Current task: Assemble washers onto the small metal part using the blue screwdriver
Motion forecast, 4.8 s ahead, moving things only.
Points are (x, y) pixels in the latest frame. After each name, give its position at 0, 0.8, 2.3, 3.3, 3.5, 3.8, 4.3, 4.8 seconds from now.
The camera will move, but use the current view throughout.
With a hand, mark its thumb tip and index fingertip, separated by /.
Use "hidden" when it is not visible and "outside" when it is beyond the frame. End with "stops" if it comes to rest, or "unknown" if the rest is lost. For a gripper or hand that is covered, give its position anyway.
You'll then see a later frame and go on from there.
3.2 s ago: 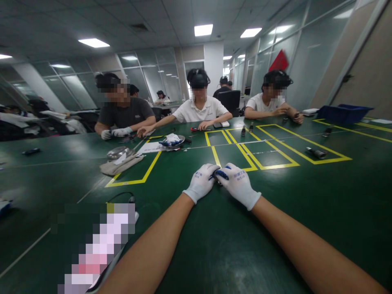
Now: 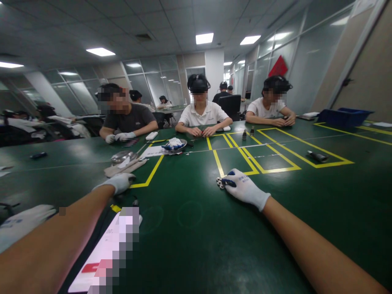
black cylindrical metal part: hidden (202, 167) (216, 173) (214, 174) (214, 172) (213, 172) (211, 172) (214, 174)
right hand: (226, 185)/(222, 183) (216, 186)/(217, 184) (223, 177)/(219, 175) (220, 181)/(216, 175) (219, 181)/(216, 176) (220, 182)/(215, 176) (219, 181)/(214, 177) (222, 183)/(216, 175)

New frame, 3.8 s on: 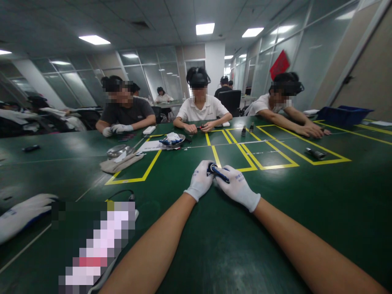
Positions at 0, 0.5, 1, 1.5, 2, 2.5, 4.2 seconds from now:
black oblong part with silver end: (315, 153) (315, 153) (315, 153) (315, 153) (315, 153) (305, 149) hidden
left hand: (213, 173)/(215, 166) (212, 172)/(213, 165) (212, 172)/(216, 167) (212, 171)/(212, 163) (212, 167)/(209, 161) (213, 166)/(211, 161) (209, 172)/(207, 162)
right hand: (218, 178)/(213, 173) (217, 178)/(212, 174) (219, 180)/(214, 172) (225, 169)/(222, 168) (301, 159)/(315, 153) (303, 157)/(306, 153) (231, 167)/(231, 163)

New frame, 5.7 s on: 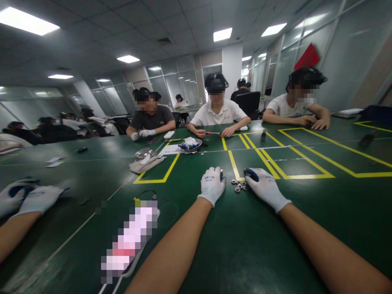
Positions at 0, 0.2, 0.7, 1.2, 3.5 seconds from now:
left hand: (225, 178)/(221, 171) (224, 178)/(221, 172) (224, 178)/(221, 172) (224, 179)/(221, 172) (254, 177)/(243, 178)

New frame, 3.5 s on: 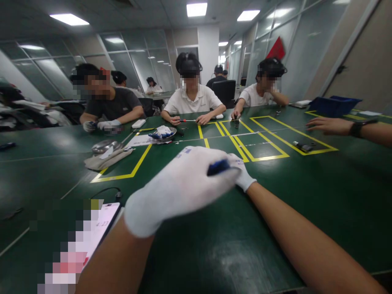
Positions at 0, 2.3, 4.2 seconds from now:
left hand: (220, 162)/(212, 164) (81, 181)/(70, 186) (125, 149)/(104, 144)

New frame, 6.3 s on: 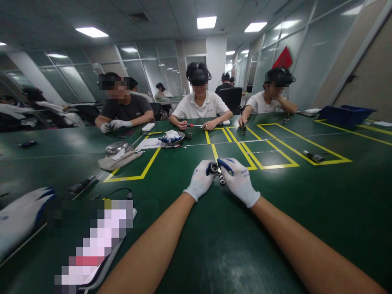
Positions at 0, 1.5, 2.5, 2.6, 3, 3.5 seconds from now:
right hand: (222, 166)/(217, 161) (217, 175)/(214, 170) (215, 174)/(214, 174) (215, 174)/(214, 175) (217, 177)/(214, 174) (217, 172)/(217, 167)

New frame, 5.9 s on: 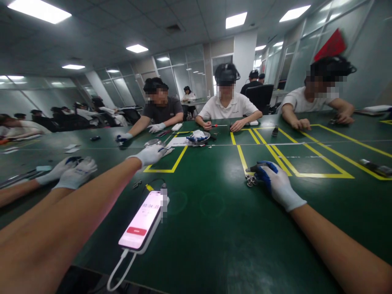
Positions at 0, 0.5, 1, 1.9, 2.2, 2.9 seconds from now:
black cylindrical metal part: (255, 169) (253, 170) (255, 168) (262, 165) (270, 165) (267, 166)
right hand: (260, 166)/(258, 163) (260, 166)/(259, 164) (260, 164)/(258, 163) (266, 162)/(265, 161) (276, 162)/(273, 161) (272, 164)/(272, 163)

